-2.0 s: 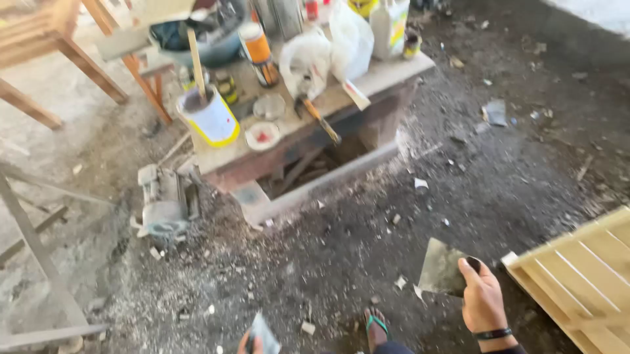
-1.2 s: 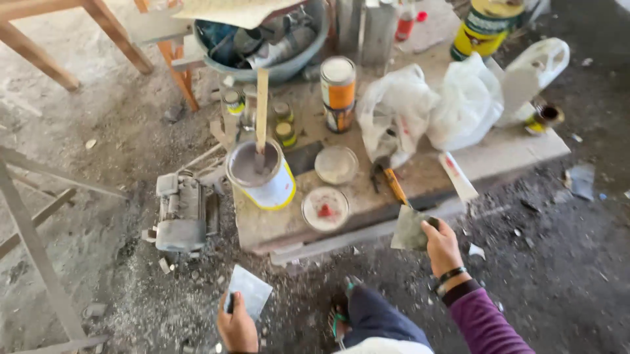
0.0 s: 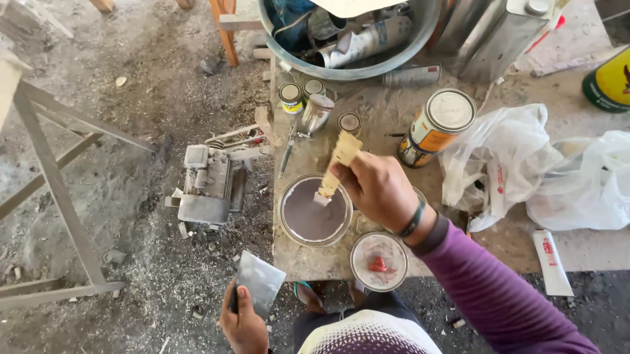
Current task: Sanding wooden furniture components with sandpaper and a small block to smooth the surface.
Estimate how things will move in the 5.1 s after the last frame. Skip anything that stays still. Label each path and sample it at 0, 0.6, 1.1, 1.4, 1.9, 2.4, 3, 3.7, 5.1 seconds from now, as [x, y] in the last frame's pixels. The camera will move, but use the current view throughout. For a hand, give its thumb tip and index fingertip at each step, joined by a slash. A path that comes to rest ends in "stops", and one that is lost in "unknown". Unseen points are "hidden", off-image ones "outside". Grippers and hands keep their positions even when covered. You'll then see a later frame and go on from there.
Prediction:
metal scraper blade with black grip: [451, 219] [451, 219] [451, 219] [451, 219] [456, 228] [475, 226] [426, 256] [367, 276] outside
metal scraper blade with black grip: [258, 283] [275, 241] [306, 232] [306, 243] [294, 247] [322, 241] [314, 236] [334, 285] outside
wooden stirring stick: [337, 169] [361, 174] [353, 196] [332, 170] [351, 158] stops
left hand: [239, 285]/[241, 275] [254, 243]/[261, 238] [289, 222]/[299, 225] [287, 228]/[303, 228] [274, 239]/[279, 236] [308, 247]/[305, 228] [309, 248]/[303, 223] [331, 299]/[328, 269] outside
right hand: [332, 172]/[358, 178] [353, 176]/[361, 183] [340, 199]/[342, 198] [330, 168]/[338, 167] [476, 231]/[489, 235] [481, 224]/[477, 223] [433, 266]/[422, 245] [368, 253]/[352, 241] outside

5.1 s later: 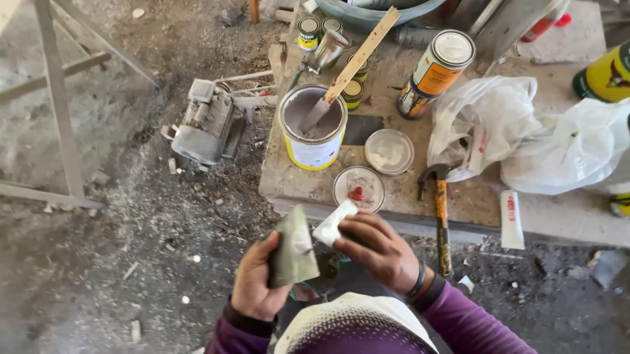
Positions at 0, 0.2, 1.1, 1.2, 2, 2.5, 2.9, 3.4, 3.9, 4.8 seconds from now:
metal scraper blade with black grip: [335, 224] [392, 187] [380, 178] [380, 178] [397, 198] [371, 239] [312, 272] [331, 261] [355, 231] [235, 328]
metal scraper blade with black grip: [292, 250] [273, 251] [294, 315] [295, 314] [307, 299] [308, 304] [308, 303] [311, 288] [328, 272] outside
left hand: [270, 234]/[291, 227] [251, 250]/[266, 238] [273, 319]/[280, 305] [274, 319]/[280, 306] [281, 306]/[289, 289] [279, 306]/[292, 284] [285, 297]/[298, 288] [295, 279]/[310, 266] [305, 267]/[319, 253] outside
right hand: [354, 252]/[339, 238] [406, 204]/[388, 191] [398, 184]/[377, 191] [396, 185]/[377, 192] [406, 191]/[387, 187] [384, 236]/[366, 234] [351, 282]/[319, 291] [374, 285]/[339, 289] [383, 246]/[363, 242] [264, 275]/[244, 272]

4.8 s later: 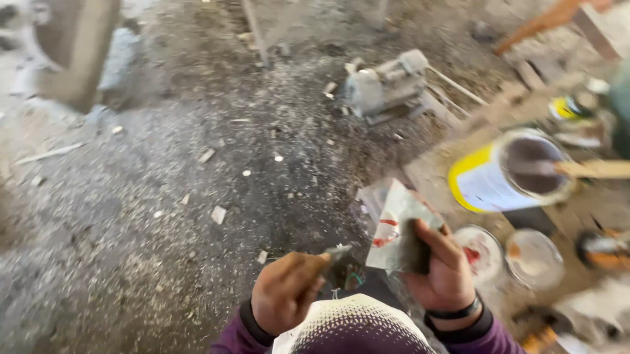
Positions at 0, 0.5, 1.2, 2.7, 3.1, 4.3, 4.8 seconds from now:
metal scraper blade with black grip: [402, 231] [156, 226] outside outside outside outside outside
metal scraper blade with black grip: [333, 258] [109, 265] outside outside outside hidden outside
left hand: [312, 277]/[308, 262] [81, 259]/[110, 245] outside outside outside unknown
right hand: [418, 224]/[401, 205] [165, 207]/[147, 193] outside outside outside outside outside

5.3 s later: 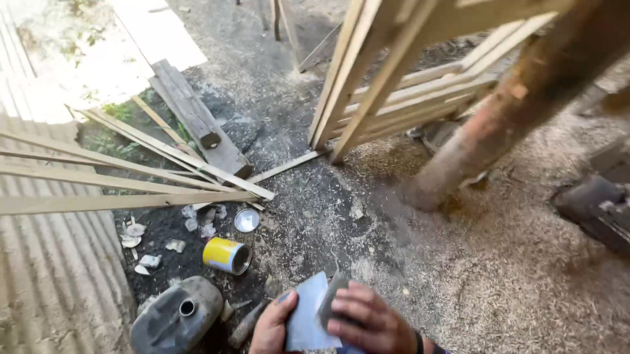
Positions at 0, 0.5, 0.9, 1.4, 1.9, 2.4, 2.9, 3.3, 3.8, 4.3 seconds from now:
metal scraper blade with black grip: [335, 301] [284, 75] outside outside outside outside outside outside outside outside
metal scraper blade with black grip: [307, 315] [256, 125] [209, 29] outside outside outside outside outside outside outside
left hand: [291, 287]/[312, 280] [236, 115]/[250, 113] [194, 19]/[208, 24] outside outside outside outside outside outside outside
right hand: [345, 330]/[331, 319] [299, 88]/[279, 73] outside outside outside outside outside outside outside outside

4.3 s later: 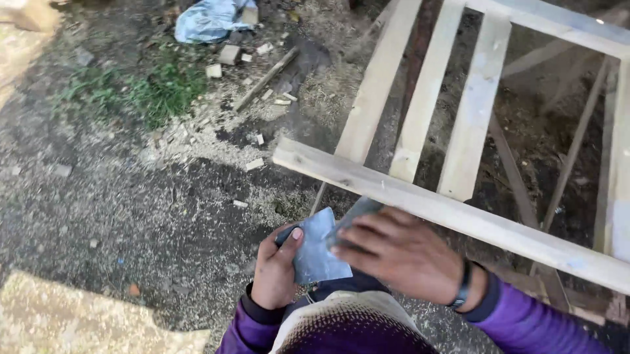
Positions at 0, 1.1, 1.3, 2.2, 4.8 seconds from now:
metal scraper blade with black grip: [354, 220] [286, 121] [278, 132] [267, 91] [311, 183]
metal scraper blade with black grip: [316, 247] [284, 70] [266, 96] [262, 70] hidden
left hand: [298, 233]/[308, 229] [250, 79]/[273, 66] [240, 106]/[263, 93] [256, 45]/[272, 56] unknown
right hand: [365, 266]/[335, 254] [304, 118]/[312, 108] [294, 133]/[309, 123] [242, 111]/[253, 80] [323, 190]/[322, 187]

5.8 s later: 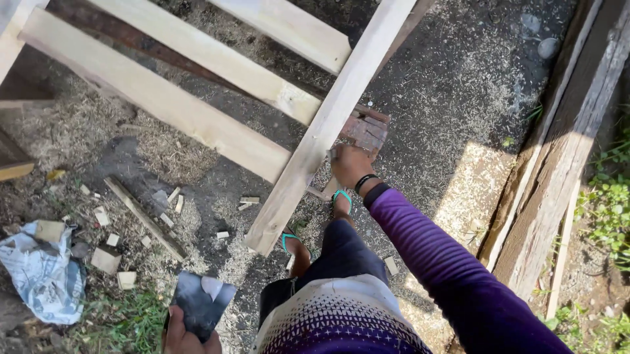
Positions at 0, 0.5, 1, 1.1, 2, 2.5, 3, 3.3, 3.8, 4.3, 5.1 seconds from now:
metal scraper blade with black grip: [335, 154] [320, 161] [304, 169] [309, 170] [334, 178] [322, 192] [273, 234] [270, 244] [275, 253] [344, 321] outside
metal scraper blade with black grip: hidden [186, 336] [177, 331] [180, 328] [177, 333] [174, 334] [169, 345] outside [230, 345] [334, 329] [179, 294]
right hand: [335, 156]/[338, 154] [277, 186]/[284, 183] [314, 184]/[296, 168] [315, 186]/[298, 170] [337, 176]/[336, 166] [326, 197]/[324, 187] [279, 260]/[260, 242] [280, 260]/[267, 242] [276, 270]/[272, 250] [350, 312]/[332, 287] outside

